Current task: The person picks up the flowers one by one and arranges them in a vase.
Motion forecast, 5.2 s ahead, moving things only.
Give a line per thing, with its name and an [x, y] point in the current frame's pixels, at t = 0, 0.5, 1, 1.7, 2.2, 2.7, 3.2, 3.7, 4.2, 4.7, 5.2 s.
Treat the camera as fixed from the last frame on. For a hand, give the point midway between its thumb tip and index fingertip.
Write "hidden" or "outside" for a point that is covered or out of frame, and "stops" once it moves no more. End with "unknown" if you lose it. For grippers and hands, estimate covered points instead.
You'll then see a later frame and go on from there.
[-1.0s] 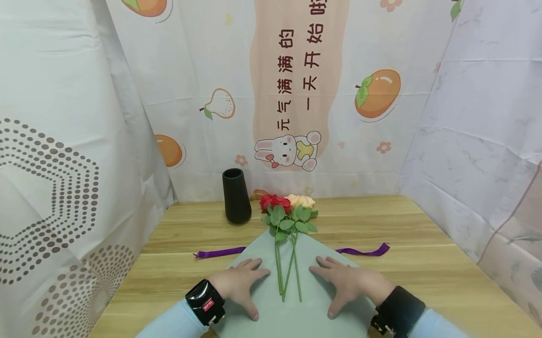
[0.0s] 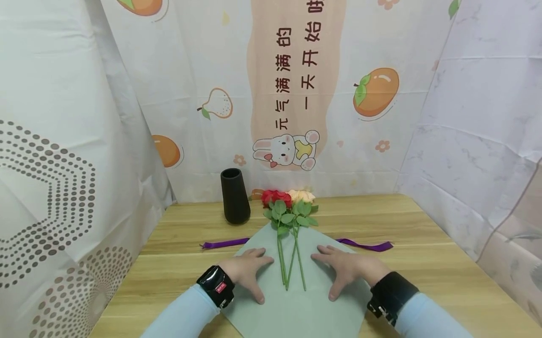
pale green wrapping paper: [295, 286] [296, 287] [299, 285] [305, 282] stops
left hand: [274, 283] [273, 295] [279, 290] [286, 285] [282, 277] [275, 251] [259, 221] [243, 205] [233, 196] [232, 191] [235, 186]

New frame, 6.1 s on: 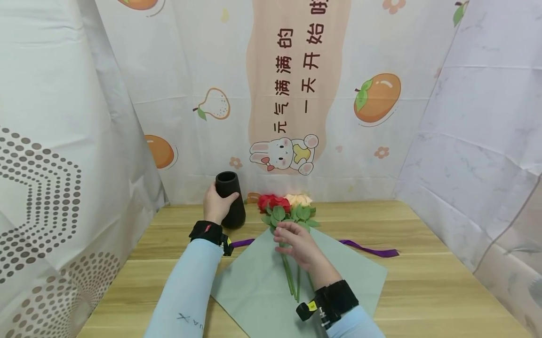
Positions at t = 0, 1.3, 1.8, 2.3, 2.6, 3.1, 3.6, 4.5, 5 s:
black vase: [231, 200] [229, 197] [229, 198] [233, 204] [236, 209] [234, 222] [234, 233] stops
left hand: [230, 187] [228, 185] [230, 186] [235, 192] [238, 197] [237, 209] [237, 219] [231, 220] [230, 220]
right hand: [281, 230] [282, 229] [284, 227] [282, 229] [280, 233] [278, 236] [277, 238] [282, 236] [295, 223]

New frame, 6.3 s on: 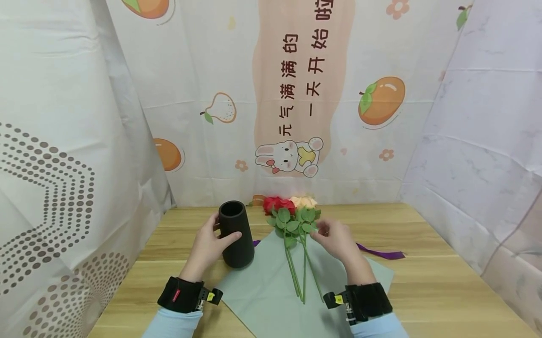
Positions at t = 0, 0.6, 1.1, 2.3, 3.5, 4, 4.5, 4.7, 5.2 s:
peach rose with bud: [302, 236] [302, 236] [302, 236] [302, 235] [302, 234] [305, 229] [304, 225] [305, 224] [307, 212]
right hand: [319, 233] [319, 243] [319, 259] [312, 260] [312, 255] [313, 250] [313, 247] [313, 245] [314, 235]

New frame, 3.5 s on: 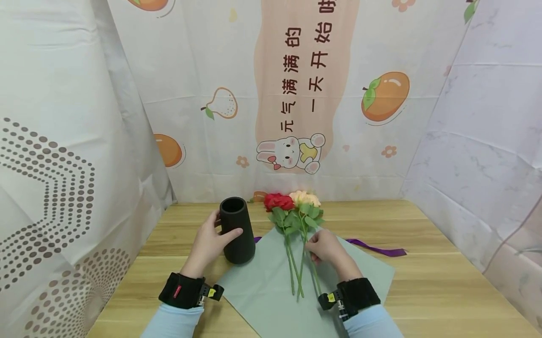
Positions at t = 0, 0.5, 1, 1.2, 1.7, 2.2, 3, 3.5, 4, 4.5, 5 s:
peach rose with bud: [304, 231] [306, 226] [306, 222] [307, 221] [308, 209] [309, 200] [313, 192] [323, 194] [319, 195] [315, 193] [317, 175]
right hand: [314, 252] [315, 247] [314, 244] [315, 242] [315, 232] [313, 228] [315, 219] [318, 219] [312, 220] [310, 212] [310, 194]

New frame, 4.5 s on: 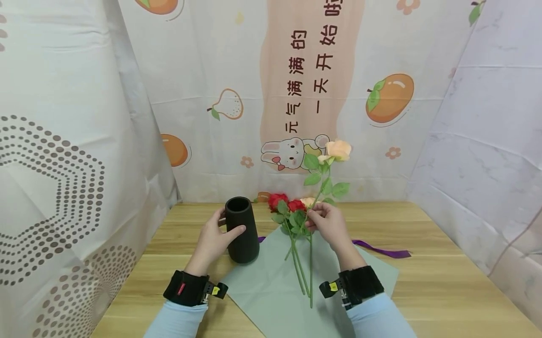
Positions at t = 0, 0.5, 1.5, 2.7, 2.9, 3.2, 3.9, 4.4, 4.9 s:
peach rose with bud: [319, 193] [321, 176] [314, 146] [295, 130] [291, 132] [285, 135] [275, 146] [268, 153] [263, 157]
right hand: [314, 212] [314, 195] [303, 164] [283, 152] [279, 154] [273, 158] [266, 169] [261, 176] [257, 181]

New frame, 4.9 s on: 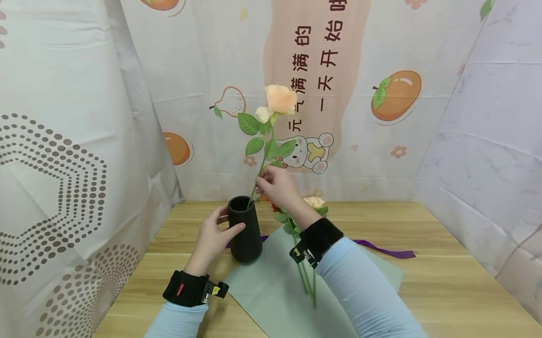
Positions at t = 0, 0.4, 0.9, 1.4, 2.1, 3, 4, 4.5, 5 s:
peach rose with bud: [266, 156] [264, 157] [258, 163] [254, 171] [253, 174] [242, 180] [240, 180] stops
right hand: [260, 180] [259, 183] [256, 191] [255, 201] [255, 202] [258, 197] [248, 199] [261, 197] [277, 200]

